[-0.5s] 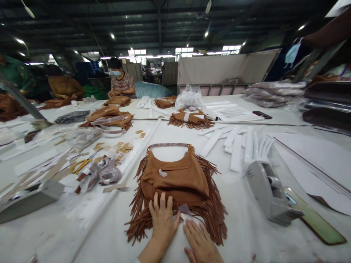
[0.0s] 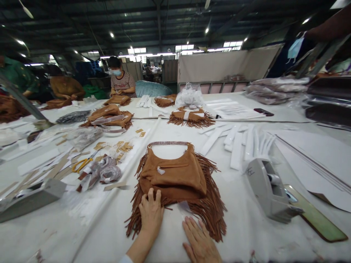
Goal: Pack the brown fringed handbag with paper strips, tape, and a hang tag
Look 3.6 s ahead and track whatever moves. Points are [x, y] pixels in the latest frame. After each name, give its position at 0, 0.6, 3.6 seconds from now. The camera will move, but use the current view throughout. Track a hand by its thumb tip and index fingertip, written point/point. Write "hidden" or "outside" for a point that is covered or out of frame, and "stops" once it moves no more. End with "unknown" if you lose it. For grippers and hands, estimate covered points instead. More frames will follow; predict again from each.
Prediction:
left hand: [157, 203]/[158, 190] [155, 194]/[162, 190] [168, 151]/[166, 150]
right hand: [189, 239]/[182, 223] [178, 236]/[174, 220] [181, 231]/[176, 222]

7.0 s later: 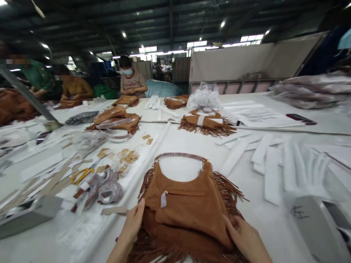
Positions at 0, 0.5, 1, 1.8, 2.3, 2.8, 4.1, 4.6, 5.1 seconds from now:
brown fringed suede handbag: [185, 210] [186, 206] [186, 202] [184, 205] [184, 203] [184, 204] [168, 183] [151, 172] [187, 194]

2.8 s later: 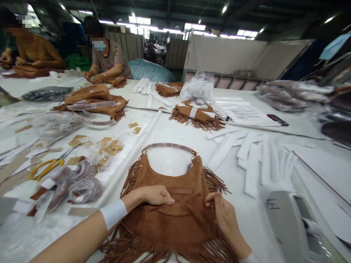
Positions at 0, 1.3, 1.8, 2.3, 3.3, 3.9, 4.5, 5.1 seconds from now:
brown fringed suede handbag: [172, 203] [155, 181] [137, 170] [175, 191] [170, 202] [171, 202] [169, 205] [169, 207]
left hand: [177, 202]/[161, 201] [172, 180]/[166, 191] [133, 160]/[148, 168] [180, 181]/[173, 196] [145, 174]/[142, 165] [144, 173]/[142, 164] [143, 173]/[142, 165] [178, 252]/[178, 235]

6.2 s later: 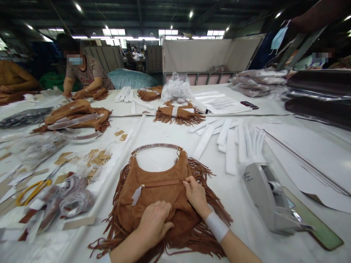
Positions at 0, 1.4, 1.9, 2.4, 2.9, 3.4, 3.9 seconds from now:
brown fringed suede handbag: [162, 196] hidden hidden [148, 177] [162, 198] [161, 200] [158, 203]

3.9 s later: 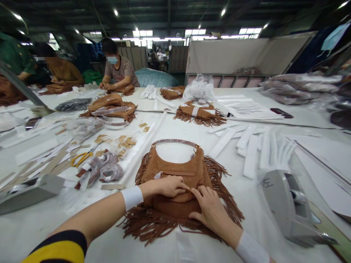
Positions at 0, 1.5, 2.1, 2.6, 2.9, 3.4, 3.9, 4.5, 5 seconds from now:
left hand: [183, 195]/[187, 195] [162, 204]/[158, 205] [158, 206]/[161, 209] [158, 206]/[160, 208] [159, 204]/[159, 208] [152, 210]/[151, 194] [142, 191]/[141, 194] [177, 214]/[176, 213] [179, 215]/[184, 208]
right hand: [192, 213]/[192, 192] [202, 208]/[198, 205] [214, 202]/[220, 209] [216, 203]/[217, 208] [224, 205]/[225, 216] [202, 208]/[197, 204] [205, 208]/[199, 204] [198, 218]/[194, 210] [196, 214]/[194, 211]

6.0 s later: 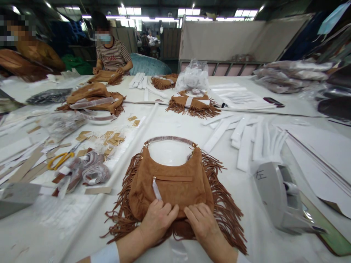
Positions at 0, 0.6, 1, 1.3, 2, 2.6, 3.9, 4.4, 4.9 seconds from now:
brown fringed suede handbag: [172, 189] [172, 192] [171, 190] [171, 194] [171, 195] [171, 197] [170, 198] [171, 201] [170, 207]
left hand: [170, 214]/[175, 208] [150, 209]/[148, 209] [160, 221]/[167, 203] [169, 235]/[168, 220] [173, 228]/[171, 222] [177, 213]/[168, 212] [161, 231]/[156, 205] [162, 232]/[163, 236] [155, 237]/[162, 235]
right hand: [189, 215]/[184, 210] [188, 208]/[189, 206] [185, 214]/[183, 204] [185, 225]/[182, 220] [182, 222]/[179, 225] [185, 213]/[193, 213] [181, 212]/[189, 206] [189, 231]/[184, 231] [191, 237]/[183, 236]

